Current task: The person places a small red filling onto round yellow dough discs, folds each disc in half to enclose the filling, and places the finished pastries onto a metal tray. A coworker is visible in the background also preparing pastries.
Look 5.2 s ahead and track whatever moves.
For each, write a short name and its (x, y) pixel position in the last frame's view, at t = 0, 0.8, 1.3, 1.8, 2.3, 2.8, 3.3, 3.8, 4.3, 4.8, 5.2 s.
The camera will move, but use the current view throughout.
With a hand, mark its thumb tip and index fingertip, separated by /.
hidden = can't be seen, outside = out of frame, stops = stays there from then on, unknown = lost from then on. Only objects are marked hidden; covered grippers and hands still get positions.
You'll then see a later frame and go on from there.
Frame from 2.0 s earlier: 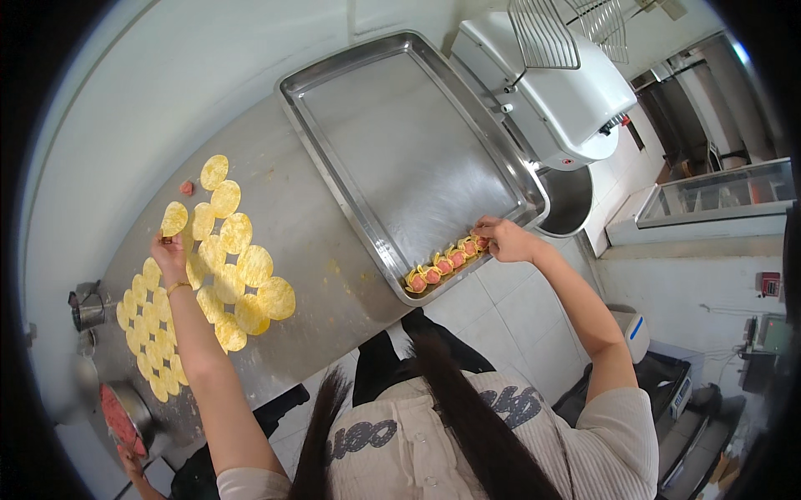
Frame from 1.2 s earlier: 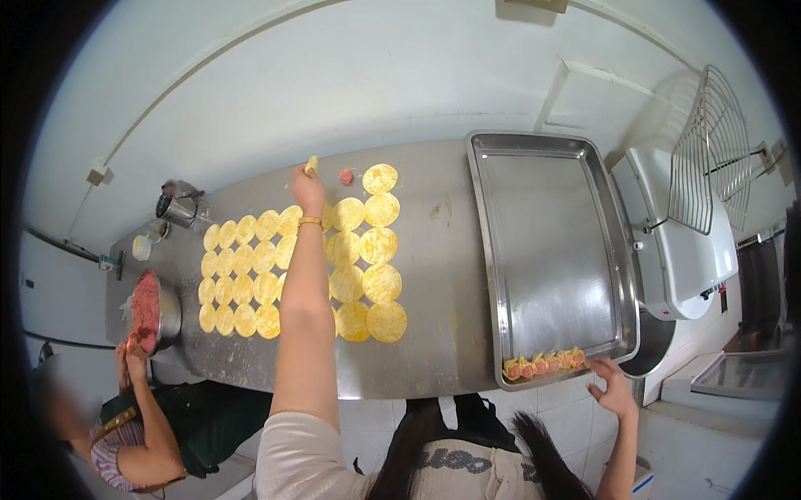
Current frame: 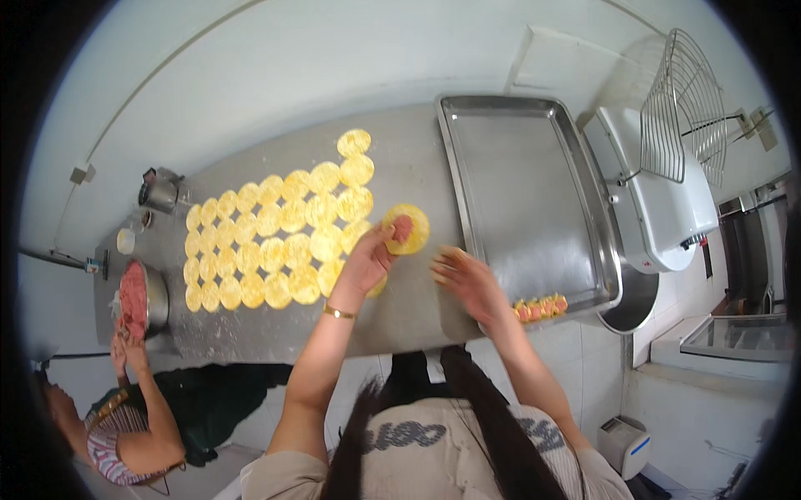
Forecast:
yellow dough disc pastry: (405, 229) (420, 318) (417, 317) (425, 321) (432, 324) (435, 319) (436, 317) (432, 318) (508, 302) (572, 297) (569, 298)
red filling ball: (402, 227) (417, 309) (419, 308) (427, 317) (435, 321) (438, 316) (438, 315) (435, 316) (507, 306) (568, 295) (565, 296)
left hand: (387, 230)/(397, 219) (409, 314)/(410, 301) (413, 315)/(410, 308) (425, 325)/(420, 317) (436, 330)/(427, 316) (441, 327)/(429, 309) (438, 323)/(428, 311) (436, 320)/(427, 309) (413, 322)/(407, 310) (469, 323)/(450, 302) (471, 326)/(449, 300)
right hand: (462, 257)/(445, 252) (427, 309)/(423, 300) (428, 313)/(429, 301) (437, 319)/(436, 303) (447, 321)/(439, 310) (450, 317)/(440, 300) (450, 317)/(441, 301) (447, 318)/(437, 303) (506, 299)/(500, 282) (567, 292)/(558, 282) (565, 290)/(553, 282)

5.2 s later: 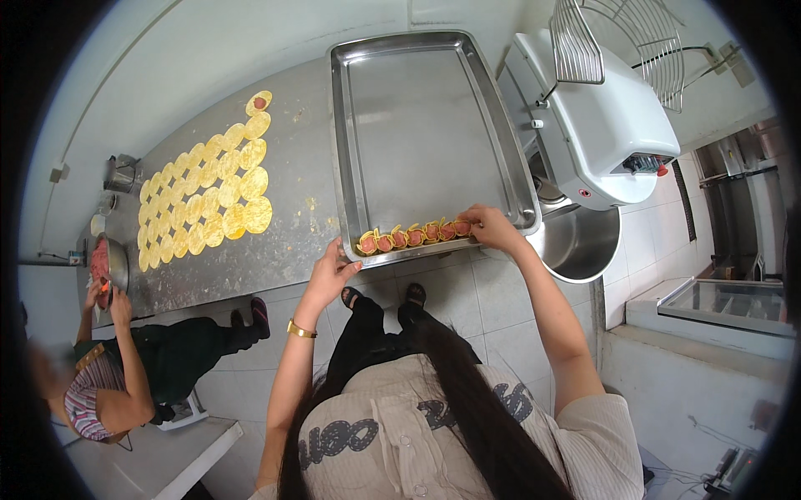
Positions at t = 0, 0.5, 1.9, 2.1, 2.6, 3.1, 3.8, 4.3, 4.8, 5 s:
yellow dough disc pastry: (259, 102) (259, 102) (239, 114) (244, 151) (278, 261) (279, 261) (278, 253) (283, 248) stops
left hand: (358, 264)/(338, 238) (283, 201)/(282, 197) (225, 119)/(239, 113) (226, 159)/(239, 150) (262, 271)/(272, 259) (264, 267)/(275, 257) (265, 256)/(277, 248) (268, 251)/(281, 244) stops
right hand: (473, 224)/(459, 216) (484, 229)/(470, 220) (484, 238)/(466, 224) (473, 225)/(454, 205) (398, 238)/(384, 238) (416, 226)/(399, 226) (421, 229)/(404, 229) (427, 231)/(415, 227) (438, 226)/(424, 224) (441, 219)/(428, 215)

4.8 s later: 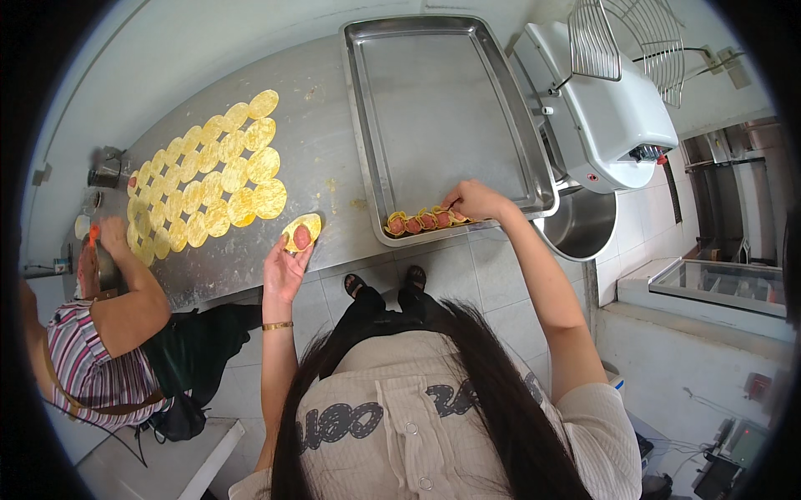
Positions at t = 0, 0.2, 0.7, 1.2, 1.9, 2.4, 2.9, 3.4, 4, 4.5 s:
yellow dough disc pastry: (302, 232) (301, 231) (303, 228) (308, 229) (306, 237) (308, 235) (322, 235) (325, 240) (314, 229) (318, 230)
left hand: (283, 235)/(295, 228) (282, 235)/(293, 227) (284, 231)/(296, 224) (287, 231)/(300, 224) (286, 241)/(299, 233) (287, 238)/(298, 231) (297, 233)/(313, 226) (307, 242)/(319, 241) (302, 237)/(300, 240) (315, 245)/(309, 238)
right hand: (460, 207)/(444, 205) (462, 200)/(448, 197) (476, 197)/(464, 191) (485, 197)/(479, 190) (427, 246)/(397, 204) (432, 240)/(397, 212) (335, 216)/(332, 207) (336, 229)/(333, 227) (324, 225)/(321, 216) (332, 231)/(330, 217)

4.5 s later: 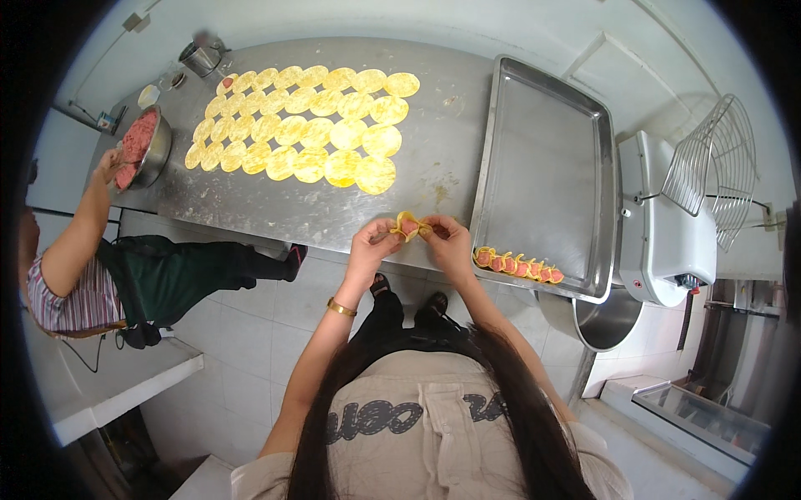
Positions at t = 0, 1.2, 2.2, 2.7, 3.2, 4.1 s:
yellow dough disc pastry: (408, 226) (418, 237) (419, 237) (413, 244) (573, 272) (561, 278)
left hand: (400, 238)/(398, 229) (420, 254)/(411, 238) (419, 248)/(411, 237) (415, 254)/(409, 241) (417, 249)/(414, 240) (450, 255)/(441, 239)
right hand: (420, 233)/(423, 219) (431, 241)/(422, 231) (434, 242)/(422, 233) (425, 245)/(414, 231) (571, 279)/(571, 265) (562, 280)/(552, 267)

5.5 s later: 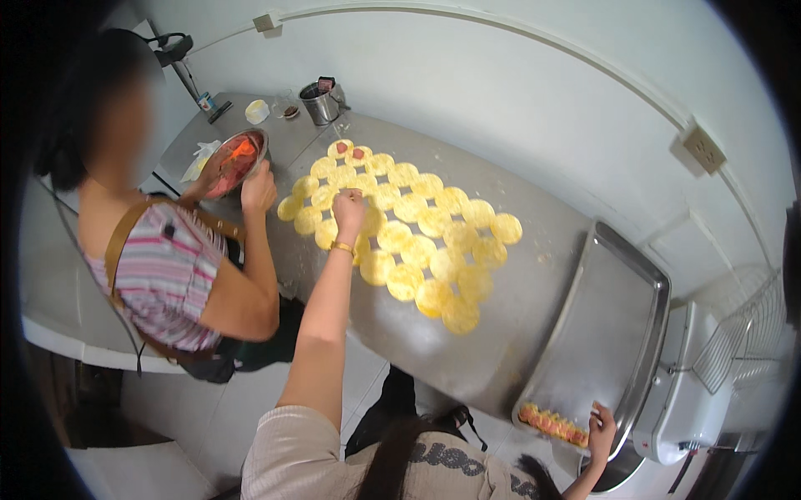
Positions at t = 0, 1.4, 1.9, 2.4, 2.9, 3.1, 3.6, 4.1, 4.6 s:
yellow dough disc pastry: (340, 150) (453, 281) (463, 355) (467, 360) (472, 345) (471, 344) (463, 357) (462, 367) (467, 369)
left hand: (356, 192)/(358, 193) (447, 265)/(462, 271) (452, 340)/(454, 342) (456, 358)/(463, 348) (460, 350)/(461, 337) (458, 354)/(464, 335) (453, 359)/(451, 351) (458, 375)/(456, 361) (459, 380)/(455, 363)
right hand: (593, 422)/(595, 404) (482, 297)/(472, 294) (476, 357)/(475, 354) (474, 365)/(474, 355) (474, 357)/(481, 347) (475, 355)/(483, 346) (468, 366)/(474, 351) (469, 377)/(469, 360) (474, 376)/(473, 361)

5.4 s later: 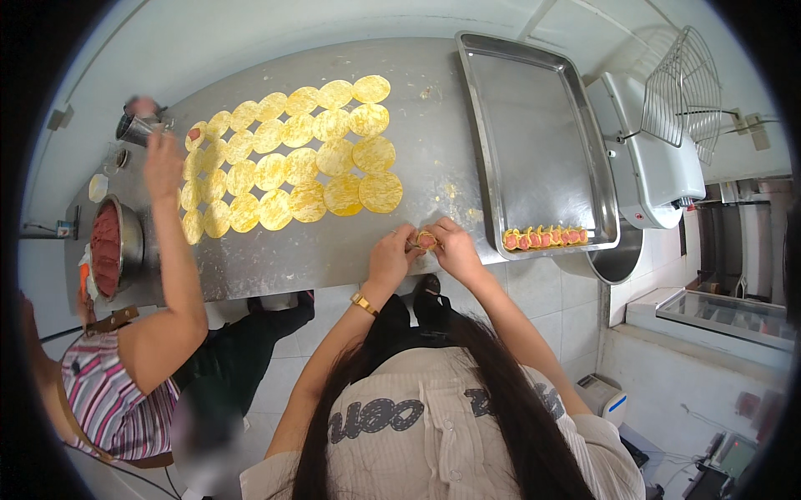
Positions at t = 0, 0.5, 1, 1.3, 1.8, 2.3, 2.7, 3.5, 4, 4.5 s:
yellow dough disc pastry: (424, 239) (430, 237) (602, 230) (596, 235) stops
yellow dough disc pastry: (196, 135) (196, 135) (196, 135) (196, 135) (196, 135) (196, 135) (196, 135) (223, 132) (414, 228) (427, 233)
left hand: (423, 249)/(411, 236) (408, 254)/(396, 243) (407, 260)/(400, 253) (473, 254)/(458, 229) (473, 252)/(456, 225) (405, 208)/(395, 200) (194, 159)/(191, 162) (214, 145)/(217, 134) (390, 232)/(398, 218) (417, 238)/(418, 222)
right hand: (440, 244)/(425, 226) (437, 244)/(426, 230) (589, 232)/(589, 221) (583, 234)/(575, 223) (582, 233)/(569, 222) (595, 227)/(585, 207) (575, 225)/(564, 208) (447, 188)/(437, 173) (430, 226)/(423, 223) (434, 239)/(432, 228)

